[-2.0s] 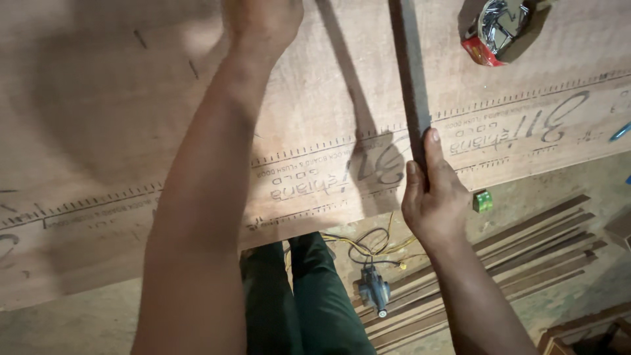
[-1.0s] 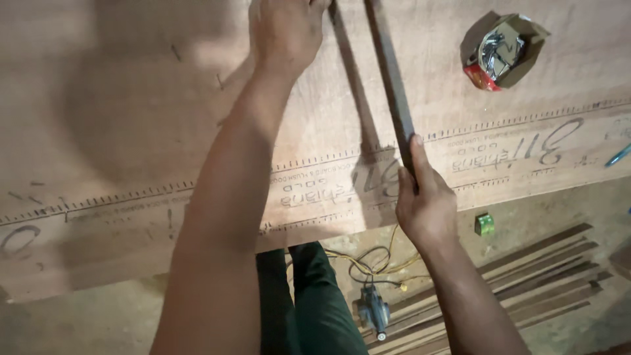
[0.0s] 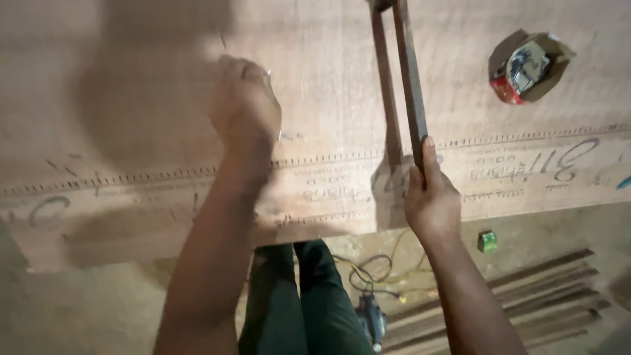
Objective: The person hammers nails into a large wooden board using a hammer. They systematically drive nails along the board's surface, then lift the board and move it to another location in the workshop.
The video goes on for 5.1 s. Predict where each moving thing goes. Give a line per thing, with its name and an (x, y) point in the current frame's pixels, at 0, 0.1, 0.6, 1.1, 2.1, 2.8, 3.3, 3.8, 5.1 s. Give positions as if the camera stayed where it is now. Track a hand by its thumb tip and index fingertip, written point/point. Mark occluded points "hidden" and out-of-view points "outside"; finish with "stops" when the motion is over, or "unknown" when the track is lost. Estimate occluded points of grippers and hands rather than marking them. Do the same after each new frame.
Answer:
hammer with wooden handle: (411, 79) (426, 79) (410, 79) (406, 87) (463, 160) (408, 148) (440, 159) (422, 154) (400, 146)
small metal nail: (269, 74) (277, 76) (333, 159) (333, 138) hidden hidden (376, 97) (376, 97) hidden
left hand: (262, 74)/(261, 73) (273, 80)/(270, 74) (326, 167)/(330, 157) (323, 145)/(331, 137) (375, 94)/(373, 82) (366, 94)/(370, 78) (355, 104)/(356, 70) (299, 150)/(278, 125) (342, 220)/(341, 207)
right hand: (418, 173)/(433, 144) (418, 175)/(436, 145) (414, 171)/(432, 142) (409, 170)/(425, 143) (447, 235)/(476, 218) (414, 226)/(430, 198) (426, 238)/(448, 221) (413, 223)/(432, 202) (406, 220)/(421, 196)

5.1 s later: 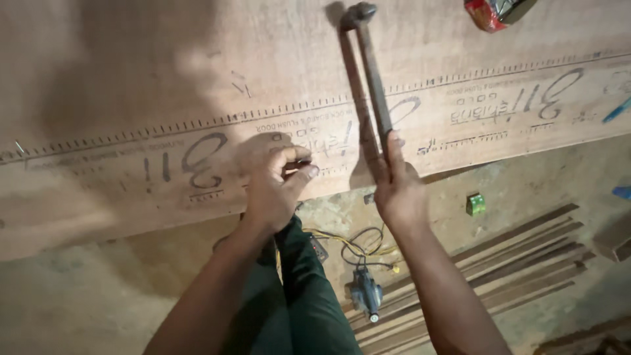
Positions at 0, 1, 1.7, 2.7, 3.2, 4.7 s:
hammer with wooden handle: (374, 84) (448, 191) (436, 179) (385, 163) (389, 169) (371, 159)
small metal nail: (304, 163) hidden hidden (347, 114) hidden hidden
left hand: (312, 169)/(311, 156) (353, 112)/(357, 110) (349, 109)/(370, 78) (320, 111)/(342, 82) (304, 141)/(306, 124) (305, 142)/(306, 121)
right hand: (385, 168)/(400, 139) (427, 234)/(432, 225) (422, 229)/(445, 207) (393, 220)/(407, 193) (396, 225)/(409, 202) (371, 208)/(388, 179)

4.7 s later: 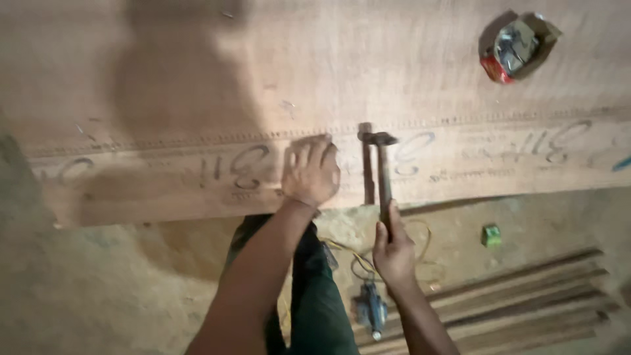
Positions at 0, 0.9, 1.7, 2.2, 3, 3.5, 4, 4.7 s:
hammer with wooden handle: (385, 179) (383, 158) (374, 157) (378, 155) (364, 140) (251, 26) outside outside
left hand: (331, 160)/(334, 144) (223, 37)/outside (163, 87)/(167, 78) (122, 39)/(135, 32) outside outside outside outside
right hand: (380, 221)/(397, 198) (347, 174)/(354, 170) (342, 170)/(347, 166) (345, 171)/(353, 165) (337, 155)/(342, 157) (230, 117)/(246, 111) (191, 66)/(176, 15) (172, 57)/(160, 7)

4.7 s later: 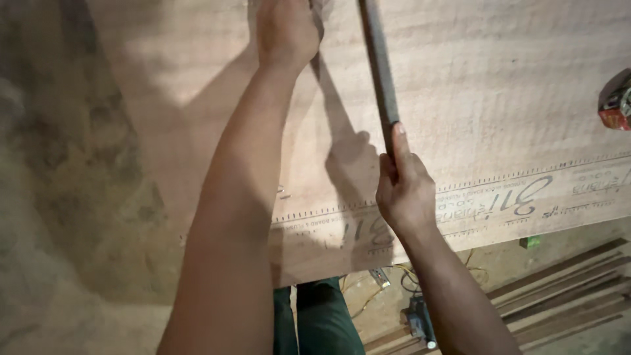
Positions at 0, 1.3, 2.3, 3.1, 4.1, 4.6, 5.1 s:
hammer with wooden handle: (381, 69) (356, 85) (418, 111) (416, 136) (375, 124) (420, 134) (363, 127)
small metal nail: hidden hidden (302, 137) hidden (327, 87) (309, 84) (309, 84)
left hand: (311, 4)/outside (252, 190)/(255, 179) (304, 131)/(311, 125) (329, 74)/(330, 69) (320, 73)/(321, 57) (267, 191)/(265, 176) (269, 202)/(267, 196)
right hand: (385, 158)/(400, 123) (369, 162)/(378, 130) (397, 186)/(426, 161) (408, 205)/(431, 184) (387, 198)/(398, 170) (390, 196)/(407, 178) (372, 196)/(381, 169)

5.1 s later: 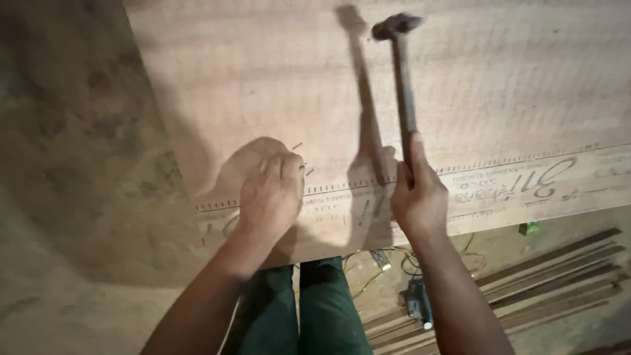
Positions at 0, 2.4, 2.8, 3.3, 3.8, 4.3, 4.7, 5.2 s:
hammer with wooden handle: (404, 94) (416, 155) (409, 163) (404, 164) (444, 182) (435, 181) (451, 221) (425, 211)
small metal nail: hidden hidden hidden hidden (332, 216) (370, 185) hidden hidden
right hand: (406, 169)/(421, 139) (427, 218)/(438, 192) (421, 222)/(430, 198) (421, 222)/(428, 196) (428, 226)/(441, 212) (430, 234)/(457, 216) (442, 270)/(468, 255) (429, 264)/(443, 247)

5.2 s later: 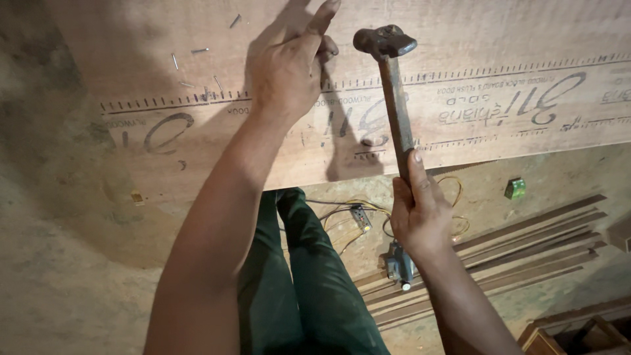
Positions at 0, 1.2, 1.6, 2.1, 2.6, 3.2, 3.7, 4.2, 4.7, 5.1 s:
hammer with wooden handle: (396, 110) (395, 131) (359, 112) (405, 136) (356, 178) (392, 216) (403, 221) (401, 211) (364, 194) (359, 194)
small metal nail: hidden (248, 20) (261, 22) (247, 10) (248, 35) (307, 152) (316, 149) (325, 147) (334, 145) hidden
left hand: (323, 46)/(333, 5) (231, 28)/(228, 13) (255, 30)/(255, 10) (245, 20)/(240, 6) (239, 47)/(234, 36) (305, 159)/(309, 149) (331, 141)/(345, 128) (331, 140)/(347, 114) (317, 142)/(345, 121) (319, 144)/(341, 122)
right hand: (399, 181)/(415, 152) (387, 177)/(402, 154) (378, 175)/(385, 149) (388, 177)/(399, 155) (350, 226)/(365, 205) (378, 255)/(401, 242) (386, 259)/(399, 246) (387, 254)/(409, 246) (363, 248)/(377, 232) (360, 250)/(374, 233)

